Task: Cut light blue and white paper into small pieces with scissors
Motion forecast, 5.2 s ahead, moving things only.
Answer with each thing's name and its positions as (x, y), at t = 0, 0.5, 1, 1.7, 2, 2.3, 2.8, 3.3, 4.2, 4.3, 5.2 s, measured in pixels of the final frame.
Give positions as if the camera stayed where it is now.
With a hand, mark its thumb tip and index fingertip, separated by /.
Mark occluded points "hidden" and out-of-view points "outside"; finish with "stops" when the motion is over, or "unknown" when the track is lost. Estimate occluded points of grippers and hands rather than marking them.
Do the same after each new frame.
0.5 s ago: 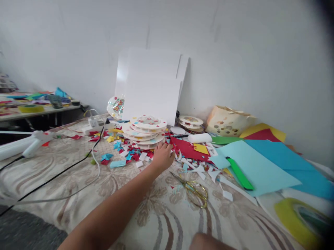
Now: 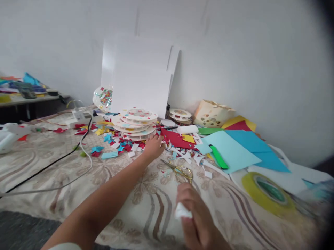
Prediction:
gold-handled scissors: (179, 171) (179, 171) (177, 169) (178, 170) (180, 165) (191, 159) (189, 161) (186, 163) (187, 166) (187, 166) (183, 164)
white paper strip: hidden hidden hidden (176, 154) (180, 139) (173, 131) (173, 131) (176, 130) (183, 136) (182, 136) (177, 138)
left hand: (165, 144)/(164, 140) (174, 155)/(175, 154) (172, 153)/(176, 150) (170, 155)/(181, 155) (168, 152)/(179, 146) (173, 142)/(172, 136) (178, 144)/(175, 140) (180, 144)/(175, 141) (186, 153)/(182, 150) (185, 153)/(182, 151) (178, 143)/(175, 149)

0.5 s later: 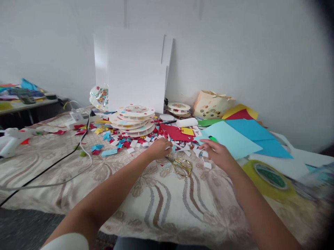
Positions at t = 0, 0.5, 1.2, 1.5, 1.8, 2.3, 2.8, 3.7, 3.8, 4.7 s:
gold-handled scissors: (179, 163) (175, 162) (177, 163) (178, 157) (189, 151) (186, 153) (184, 155) (184, 158) (184, 158) (180, 156)
white paper strip: hidden hidden (174, 148) (177, 132) (169, 125) (169, 124) (171, 123) (178, 128) (177, 129) (173, 132)
left hand: (171, 149)/(173, 148) (170, 147)/(174, 143) (167, 149)/(179, 148) (166, 146)/(176, 139) (170, 136)/(169, 130) (174, 137)/(171, 134) (175, 137)/(171, 135) (181, 145)/(178, 143) (181, 145)/(178, 143) (174, 136)/(171, 143)
right hand: (202, 146)/(199, 143) (181, 170)/(181, 167) (183, 166)/(184, 163) (185, 163)/(185, 158) (185, 155)/(188, 153) unknown

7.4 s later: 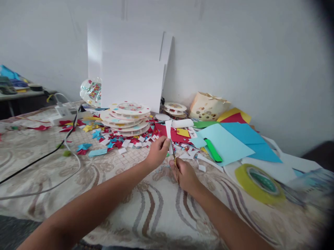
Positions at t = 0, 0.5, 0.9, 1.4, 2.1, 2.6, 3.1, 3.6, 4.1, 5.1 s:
white paper strip: (169, 133) (172, 135) (170, 139) (169, 141) (170, 143) (172, 143) (174, 144) (175, 145) (172, 144) (172, 145)
left hand: (170, 139)/(166, 148) (173, 144)/(169, 152) (171, 140)/(168, 148) (167, 136)/(165, 143) (167, 138)/(165, 144) (170, 142)/(167, 148) (173, 145)/(171, 151) (175, 148)/(173, 153) (170, 140)/(168, 145) (171, 142)/(170, 147)

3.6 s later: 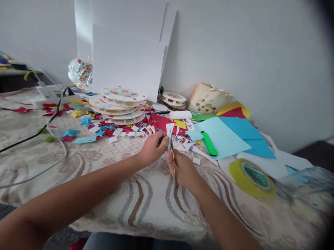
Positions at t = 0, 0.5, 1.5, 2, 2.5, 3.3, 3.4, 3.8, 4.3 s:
left hand: (169, 139)/(167, 145) (164, 130)/(162, 136) (165, 133)/(163, 138) (164, 132)/(162, 138) (164, 129)/(160, 136) (167, 133)/(163, 140) (168, 135)/(164, 142) (171, 139)/(167, 146) (170, 137)/(165, 145)
right hand: (167, 153)/(170, 160) (165, 156)/(171, 160) (164, 157)/(167, 161) (163, 156)/(166, 164) (163, 156)/(168, 167) (164, 155)/(168, 169) (165, 155)/(169, 169) (166, 153)/(169, 168) (164, 153)/(168, 166)

